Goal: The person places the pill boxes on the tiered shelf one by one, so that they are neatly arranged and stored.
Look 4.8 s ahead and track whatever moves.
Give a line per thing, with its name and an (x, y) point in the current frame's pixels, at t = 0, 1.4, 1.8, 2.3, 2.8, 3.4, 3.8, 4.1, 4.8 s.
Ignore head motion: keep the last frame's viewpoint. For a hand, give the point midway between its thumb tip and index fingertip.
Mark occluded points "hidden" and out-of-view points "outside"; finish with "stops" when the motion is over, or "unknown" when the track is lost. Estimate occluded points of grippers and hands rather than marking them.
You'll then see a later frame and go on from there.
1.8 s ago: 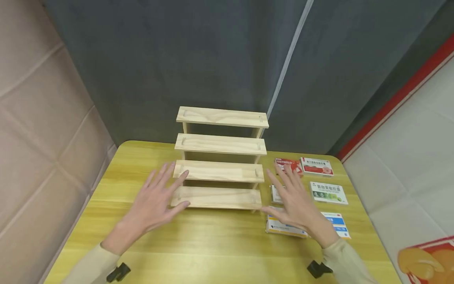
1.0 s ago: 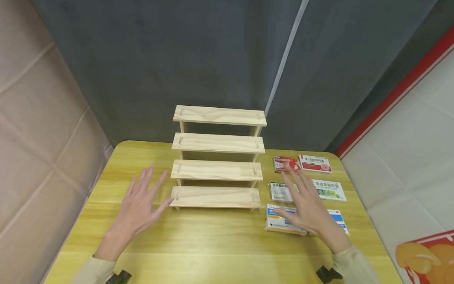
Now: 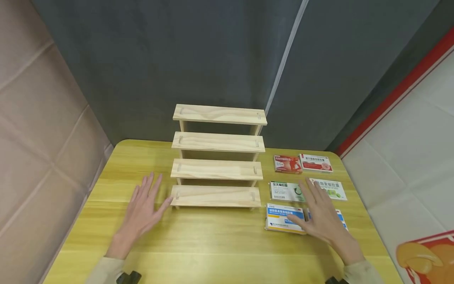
blue and white pill box: (286, 218) (286, 218) (286, 218) (283, 218) (283, 217) (284, 210) (289, 203) (291, 198) (297, 184)
left hand: (164, 188) (175, 191) unknown
right hand: (295, 201) (292, 221) (293, 221) (295, 223) (295, 224) (298, 218) (302, 213) (305, 208) (311, 196)

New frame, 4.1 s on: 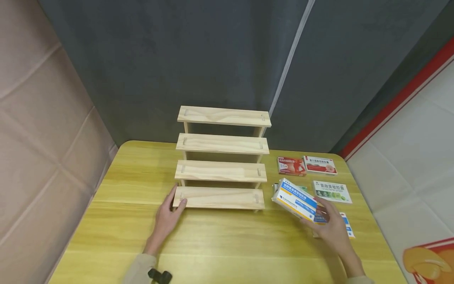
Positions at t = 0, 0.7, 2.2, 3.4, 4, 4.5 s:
blue and white pill box: (295, 200) (302, 185) (307, 162) (293, 147) (282, 140) (272, 135)
right hand: (309, 210) (316, 198) (322, 176) (307, 161) (296, 153) (288, 144)

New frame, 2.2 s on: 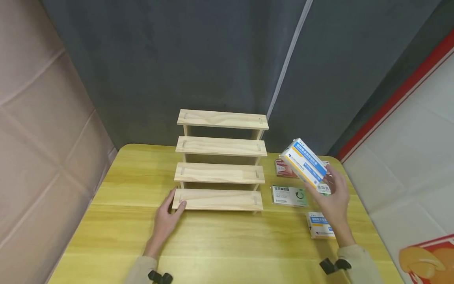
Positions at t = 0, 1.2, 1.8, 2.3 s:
blue and white pill box: (304, 163) (290, 148) (280, 142) (270, 137)
right hand: (318, 176) (303, 162) (293, 155) (285, 146)

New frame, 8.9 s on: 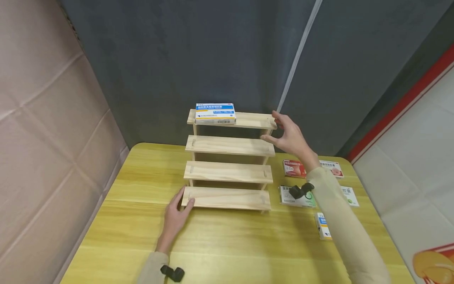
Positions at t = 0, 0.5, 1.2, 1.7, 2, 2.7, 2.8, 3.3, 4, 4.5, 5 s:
right hand: (269, 124) (274, 131) (286, 143) (294, 148) (300, 153) (315, 163) (317, 165) (323, 172) (329, 181) (331, 189) (336, 197)

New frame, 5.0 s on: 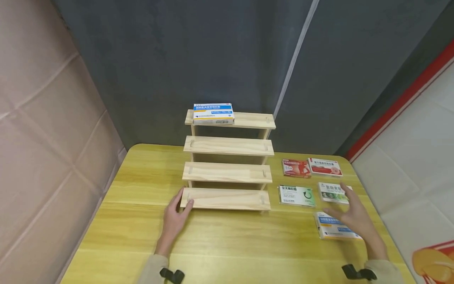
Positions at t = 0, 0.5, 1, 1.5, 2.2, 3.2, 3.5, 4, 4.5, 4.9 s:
blue and white pill box: (337, 226) (337, 226) (337, 226) (337, 226) (338, 226) (335, 223) (335, 220) (335, 213) (340, 204) (346, 198)
right hand: (335, 197) (340, 205) (343, 211) (343, 220) (345, 227) (348, 230) (348, 228) (348, 220) (352, 214) (356, 209)

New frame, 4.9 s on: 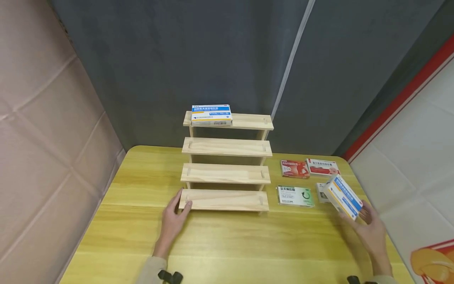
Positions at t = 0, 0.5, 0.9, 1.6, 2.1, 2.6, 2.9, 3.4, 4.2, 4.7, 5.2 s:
blue and white pill box: (343, 198) (343, 192) (340, 183) (336, 173) (336, 166) (328, 157) (323, 153) (317, 143) (304, 130) (291, 125) (281, 118)
right hand: (354, 209) (357, 203) (355, 195) (350, 184) (349, 177) (341, 168) (337, 163) (331, 152) (318, 139) (306, 132) (295, 124)

